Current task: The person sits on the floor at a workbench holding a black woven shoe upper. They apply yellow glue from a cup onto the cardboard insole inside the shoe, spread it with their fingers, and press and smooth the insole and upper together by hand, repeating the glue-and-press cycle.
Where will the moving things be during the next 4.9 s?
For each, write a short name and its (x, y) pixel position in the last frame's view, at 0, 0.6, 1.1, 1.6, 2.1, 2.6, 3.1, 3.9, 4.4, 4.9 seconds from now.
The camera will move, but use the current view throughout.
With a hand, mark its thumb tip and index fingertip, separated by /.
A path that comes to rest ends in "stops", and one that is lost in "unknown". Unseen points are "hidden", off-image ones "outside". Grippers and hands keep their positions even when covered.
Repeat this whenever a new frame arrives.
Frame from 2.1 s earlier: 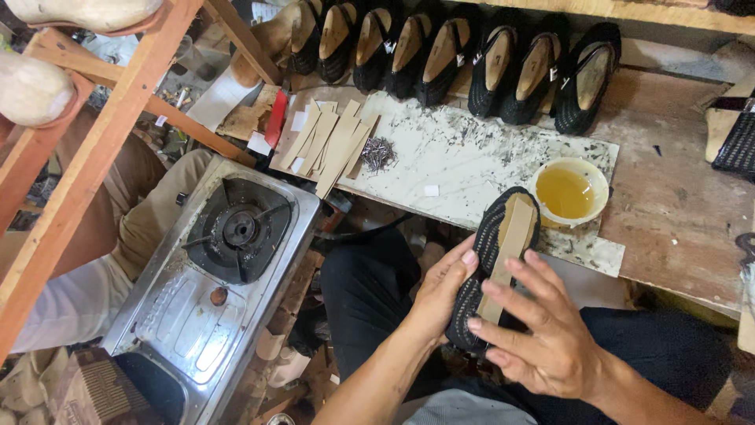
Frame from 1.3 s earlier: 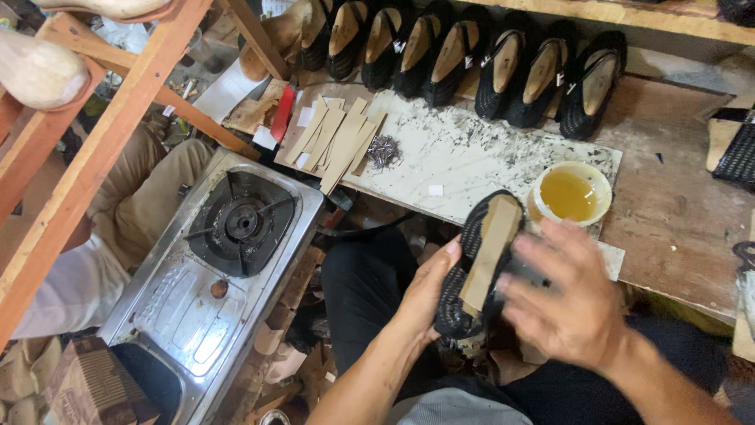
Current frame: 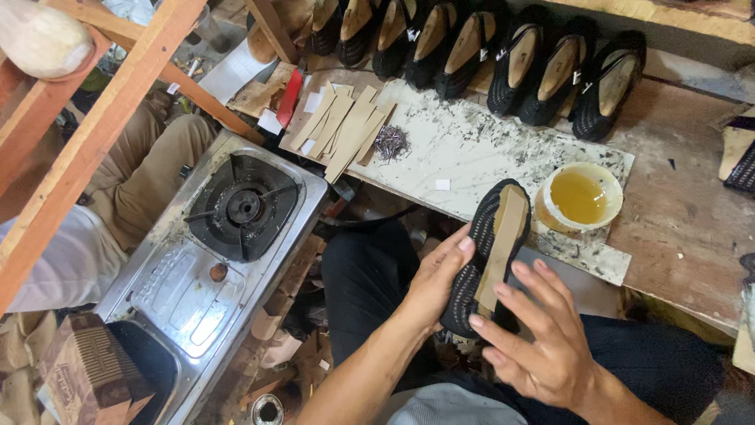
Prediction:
black woven shoe on a wooden last: (486, 260) (489, 260) (467, 278) (448, 293) (495, 313) (492, 320) (477, 304) (513, 329) (514, 339) (509, 333)
left hand: (468, 241)/(483, 225) (473, 257)/(474, 225) (440, 267)/(456, 239) (422, 251)/(457, 249) (480, 268)/(509, 244) (481, 277)/(508, 253) (447, 278)/(476, 243) (495, 283)/(526, 249) (505, 300)/(530, 262) (491, 299)/(516, 259)
right hand: (483, 350)/(472, 324) (485, 344)/(473, 316) (548, 254)/(552, 234) (580, 234)/(593, 237) (511, 322)/(503, 276) (515, 327)/(502, 306) (559, 260)/(564, 242) (526, 331)/(526, 275) (526, 356)/(516, 332) (582, 286)/(574, 268)

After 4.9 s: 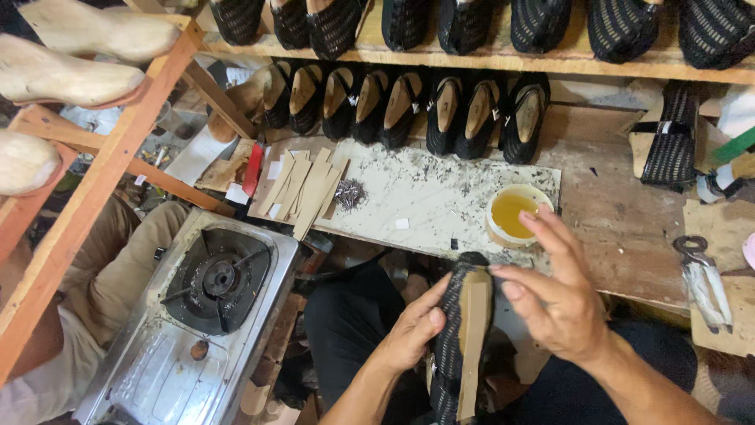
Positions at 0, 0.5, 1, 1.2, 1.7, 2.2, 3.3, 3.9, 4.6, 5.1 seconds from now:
black woven shoe on a wooden last: (462, 340) (444, 333) (446, 325) (444, 330) (443, 328) (438, 328) (439, 314) (430, 320) (445, 294) (446, 298)
left hand: (436, 311)/(461, 274) (420, 318)/(438, 270) (433, 317)/(448, 265) (430, 310)/(448, 268) (422, 285)/(449, 265) (408, 277)/(443, 269) (388, 295)/(415, 262) (390, 310)/(427, 277) (418, 285)/(432, 254) (420, 283)/(436, 258)
right hand: (507, 285)/(500, 272) (510, 239)/(522, 239) (462, 288)/(454, 251) (465, 289)/(454, 260) (460, 328)/(448, 304) (514, 233)/(523, 224) (498, 296)/(485, 269) (498, 246)/(516, 215) (434, 380)/(422, 336) (438, 365)/(422, 335)

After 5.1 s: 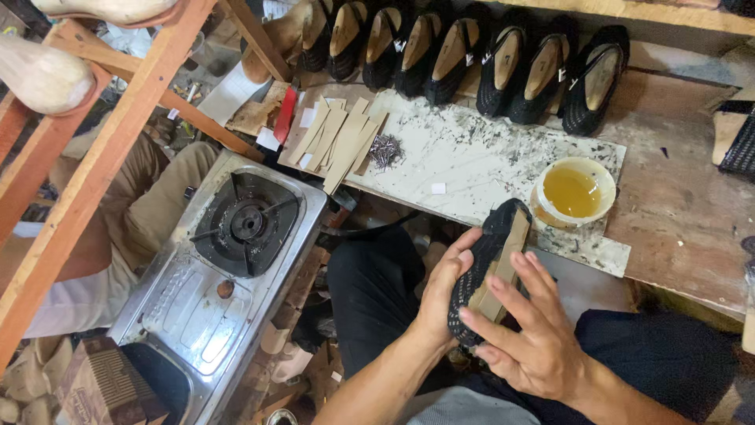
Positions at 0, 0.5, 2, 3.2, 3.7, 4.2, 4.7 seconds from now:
black woven shoe on a wooden last: (488, 274) (486, 271) (452, 269) (478, 268) (479, 283) (457, 302) (483, 301)
left hand: (464, 255)/(482, 231) (460, 251)/(481, 230) (419, 270)/(443, 235) (458, 268)/(459, 234) (456, 287)/(463, 249) (435, 294)/(446, 259) (459, 294)/(472, 258)
right hand: (480, 343)/(466, 311) (478, 347)/(465, 319) (522, 272)/(521, 253) (483, 340)/(468, 314) (503, 298)/(491, 276) (549, 225)/(574, 196) (501, 309)/(497, 264)

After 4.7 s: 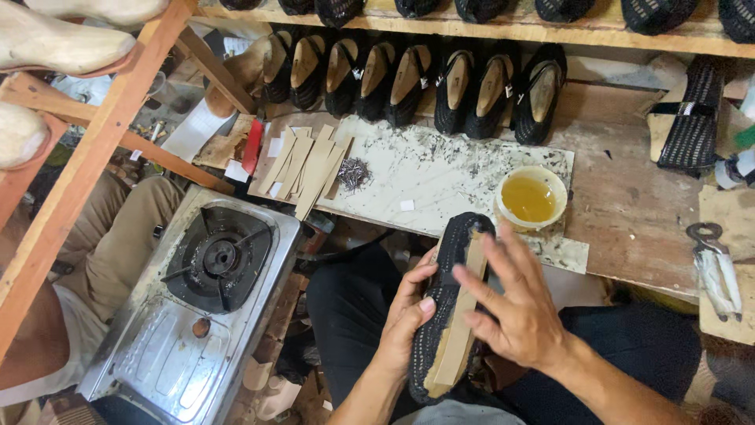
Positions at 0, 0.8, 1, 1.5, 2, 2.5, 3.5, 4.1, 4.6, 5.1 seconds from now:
black woven shoe on a wooden last: (452, 309) (439, 294) (439, 301) (429, 321) (433, 325) (456, 326) (445, 318) (444, 320) (437, 324) (417, 332)
left hand: (429, 306)/(438, 270) (420, 290)/(422, 257) (421, 301)/(425, 265) (408, 306)/(423, 276) (409, 309)/(425, 280) (435, 320)/(450, 288) (425, 321)/(436, 285) (421, 323)/(435, 288) (407, 314)/(426, 285) (389, 323)/(411, 289)
right hand: (467, 316)/(458, 274) (442, 368)/(428, 344) (451, 331)/(436, 311) (495, 249)/(503, 231) (532, 231)/(539, 240) (483, 310)/(478, 267) (517, 249)/(521, 244) (498, 278)/(486, 250) (492, 288)/(478, 259) (514, 231)/(531, 203)

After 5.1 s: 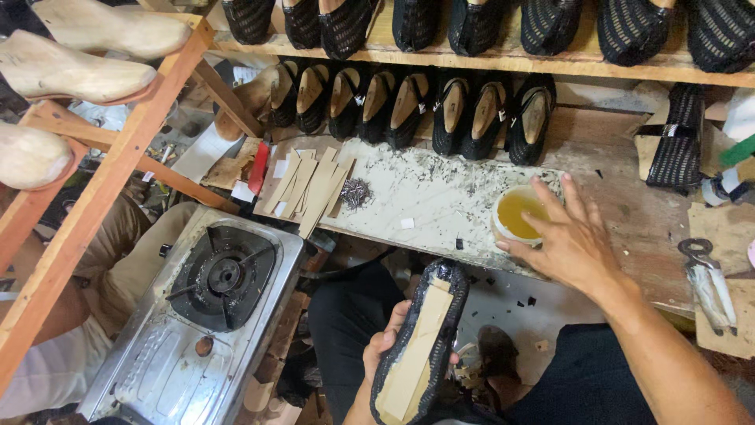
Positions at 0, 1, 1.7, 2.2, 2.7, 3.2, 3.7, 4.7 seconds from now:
black woven shoe on a wooden last: (419, 342) (426, 322) (451, 298) (460, 297) (445, 299) (434, 298) (443, 277) (442, 332)
left hand: (391, 333)/(412, 300) (404, 308)/(420, 280) (428, 286)/(438, 260) (438, 285)/(441, 258) (419, 287)/(430, 261) (403, 285)/(424, 255) (413, 266)/(422, 241) (409, 297)/(448, 285)
right hand: (509, 246)/(525, 219) (496, 249)/(510, 226) (476, 345)/(454, 329) (460, 352)/(443, 328) (493, 283)/(498, 262) (530, 235)/(525, 256) (466, 354)/(450, 326) (508, 325)/(505, 260)

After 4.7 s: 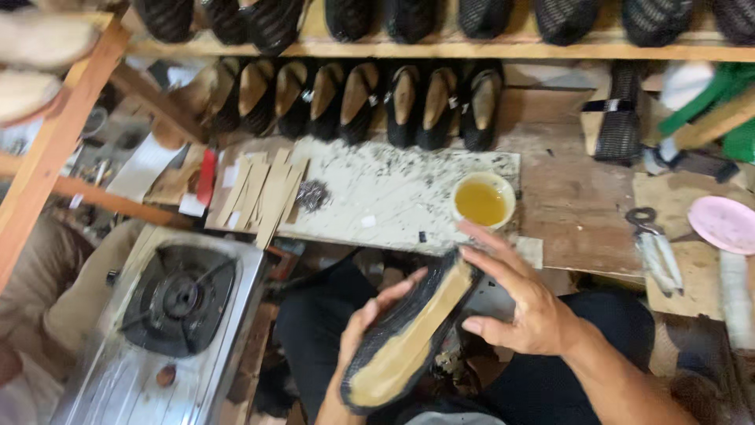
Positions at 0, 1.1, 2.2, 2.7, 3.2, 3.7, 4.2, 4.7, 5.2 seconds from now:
black woven shoe on a wooden last: (410, 331) (574, 120) (560, 110) stops
black woven shoe on a wooden last: (481, 106) (481, 106) (481, 106) (499, 96) (439, 267) (417, 321) (417, 351) (425, 356) (411, 341)
left hand: (371, 302)/(411, 284) (367, 317)/(403, 285) (368, 284)/(394, 263) (353, 289)/(378, 267) (423, 313)/(412, 247) (408, 335)/(404, 286) (390, 359)/(420, 309) (404, 360)/(425, 307) (383, 318)/(400, 286)
right hand: (469, 321)/(460, 257) (575, 138)/(650, 113) (487, 100)/(526, 56) (501, 77)/(536, 34) (487, 261)/(460, 231) (429, 292)/(427, 250) (436, 279)/(412, 252) (438, 293)/(435, 248) (458, 233)/(478, 194)

